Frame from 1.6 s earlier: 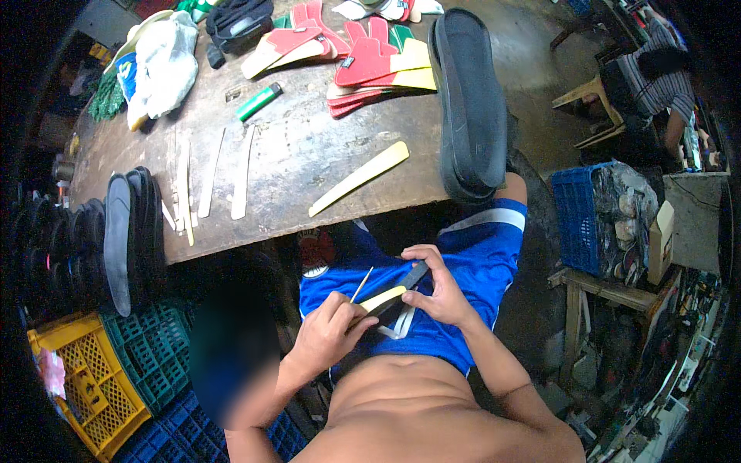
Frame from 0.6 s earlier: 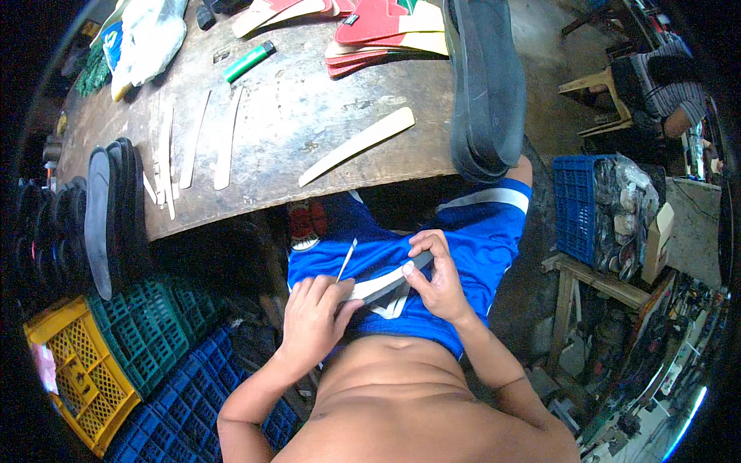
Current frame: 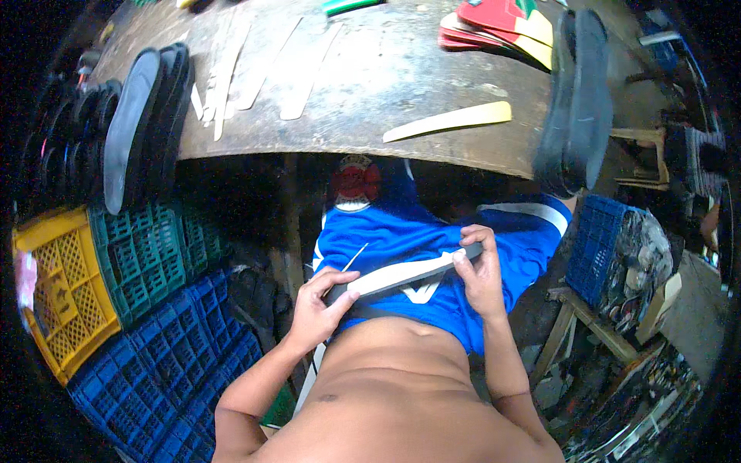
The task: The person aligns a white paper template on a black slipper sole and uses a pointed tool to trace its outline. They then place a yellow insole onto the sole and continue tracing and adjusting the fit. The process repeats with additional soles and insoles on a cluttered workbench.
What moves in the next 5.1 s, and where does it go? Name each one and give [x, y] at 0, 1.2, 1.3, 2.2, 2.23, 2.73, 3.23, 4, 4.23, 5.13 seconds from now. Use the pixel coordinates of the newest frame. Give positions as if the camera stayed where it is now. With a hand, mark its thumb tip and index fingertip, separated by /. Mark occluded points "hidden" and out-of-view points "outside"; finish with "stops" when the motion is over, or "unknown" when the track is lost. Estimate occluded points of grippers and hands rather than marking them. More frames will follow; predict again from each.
black slipper sole: [403, 278] [406, 272] [409, 272] [402, 276] [402, 276] [409, 272] [466, 291] [375, 252] [385, 262] [387, 277]
white and yellow template strip: [401, 272] [412, 270] [413, 270] [411, 273] [411, 273] [409, 260] [357, 70] stops
yellow and white template strip: [449, 119] [449, 119] [449, 119] [449, 119] [449, 119] [449, 119] [447, 118] [370, 226] [399, 239] [414, 258]
thin pointed tracing tool: [352, 260] [328, 296] [324, 299] [345, 303] [345, 302] [347, 253] [340, 242] [328, 225] [353, 230] [350, 234]
left hand: [356, 294]/[355, 276] [321, 308]/[331, 296] [318, 309]/[328, 298] [339, 307]/[337, 302] [338, 305]/[337, 300] [359, 275]/[360, 269] [389, 144]/[388, 102] [335, 259]/[337, 251] [356, 266]/[357, 254] [368, 277]/[357, 262]
right hand: [453, 257]/[465, 240] [383, 289]/[381, 277] [381, 289]/[379, 277] [380, 292]/[379, 280] [380, 292]/[379, 280] [459, 270]/[458, 239] [453, 333]/[478, 299] [370, 252]/[365, 222] [407, 230]/[394, 233] [406, 264]/[414, 254]

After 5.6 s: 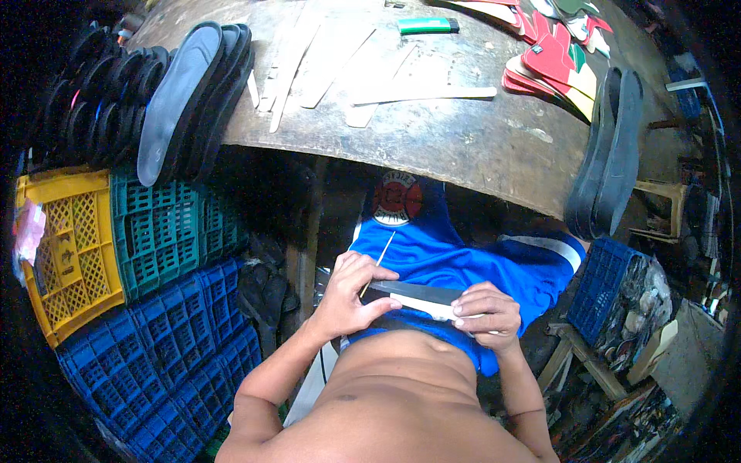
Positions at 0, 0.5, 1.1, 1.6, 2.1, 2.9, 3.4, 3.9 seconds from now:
black slipper sole: [419, 293] [421, 293] [421, 293] [420, 292] [431, 291] [440, 293] [439, 292] [433, 293]
yellow and white template strip: [426, 307] [426, 300] [428, 297] [424, 301] [420, 296] [412, 292] [406, 289] [401, 290]
thin pointed tracing tool: [381, 256] [376, 255] [381, 258] [380, 264] [375, 258] [429, 284] [452, 296] [433, 304]
left hand: [398, 307]/[391, 279] [392, 295]/[385, 278] [389, 296]/[383, 286] [387, 300]/[379, 292] [376, 291]/[367, 288] [404, 307]/[416, 279] [448, 319]/[438, 302] [456, 316]/[436, 309]
right hand: [461, 328]/[457, 326] [452, 318]/[444, 317] [454, 310]/[458, 293] [453, 312]/[456, 300] [463, 312]/[472, 293] [448, 304]/[461, 291] [445, 304]/[459, 291] [440, 308]/[456, 291]

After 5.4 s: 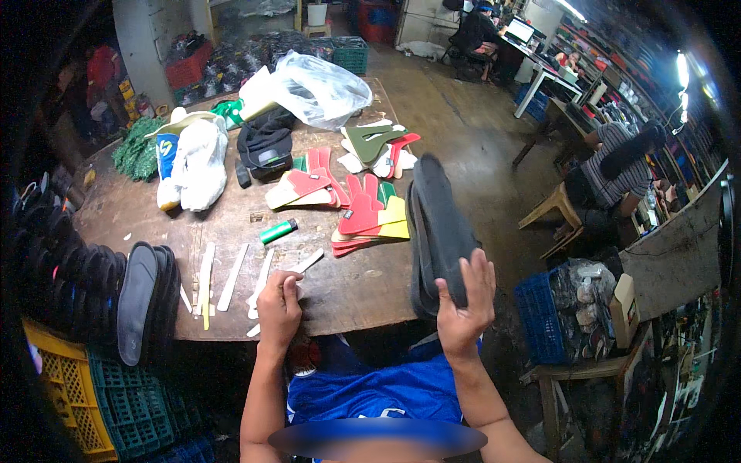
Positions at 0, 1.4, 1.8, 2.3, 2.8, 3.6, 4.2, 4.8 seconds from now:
black slipper sole: [445, 229] [439, 257] stops
black slipper sole: [137, 303] [137, 303] [137, 303] [141, 295] [133, 291] [350, 413] stops
yellow and white template strip: [259, 326] [256, 309] [279, 286] stops
narrow yellow template strip: [206, 301] [206, 301] [206, 301] [206, 301] [206, 301] [207, 287] [228, 282] [239, 277]
thin pointed tracing tool: hidden hidden [146, 288] [107, 325] [100, 332] [182, 281] hidden hidden
left hand: [289, 276]/[295, 280] [297, 254]/[293, 252] [168, 308]/[165, 300] [152, 340]/[116, 322] [144, 344]/[111, 327] [212, 301]/[197, 286] [202, 289]/[195, 276] [237, 306]/[228, 291]
right hand: [432, 285]/[457, 260] [414, 329]/[463, 274] [479, 346]/[491, 316] [405, 371]/[409, 357] [377, 383]/[380, 367] [374, 406]/[392, 389] [377, 403]/[392, 385] [365, 405]/[369, 372]

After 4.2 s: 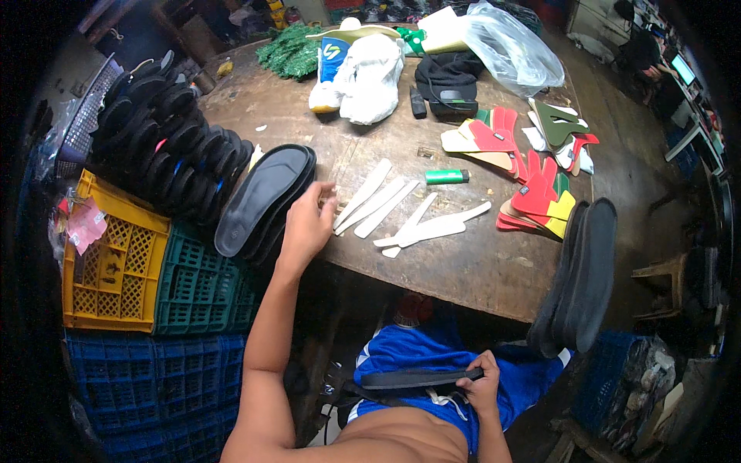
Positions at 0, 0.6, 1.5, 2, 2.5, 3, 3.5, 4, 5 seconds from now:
narrow yellow template strip: [368, 206] [382, 205] [415, 346] [416, 381] [414, 380] [414, 379] [410, 382] [416, 380] [416, 380]
thin pointed tracing tool: hidden hidden [387, 317] [395, 357] [393, 355] [390, 355] [386, 362] [374, 364] [362, 383]
left hand: [336, 203]/[332, 188] [369, 235]/[366, 216] [370, 338]/[374, 339] [387, 378]/[390, 376] [387, 377]/[389, 375] [389, 381]/[391, 374] [387, 389]/[386, 377] [382, 385]/[385, 360] [369, 380]/[371, 379]
right hand: [452, 385]/[470, 373] [440, 382]/[460, 351] [430, 381]/[450, 362] [438, 380]/[453, 371] [435, 376]/[453, 372] [435, 373]/[455, 373] [442, 374]/[458, 375] [399, 394]/[400, 383] [403, 394]/[396, 382]

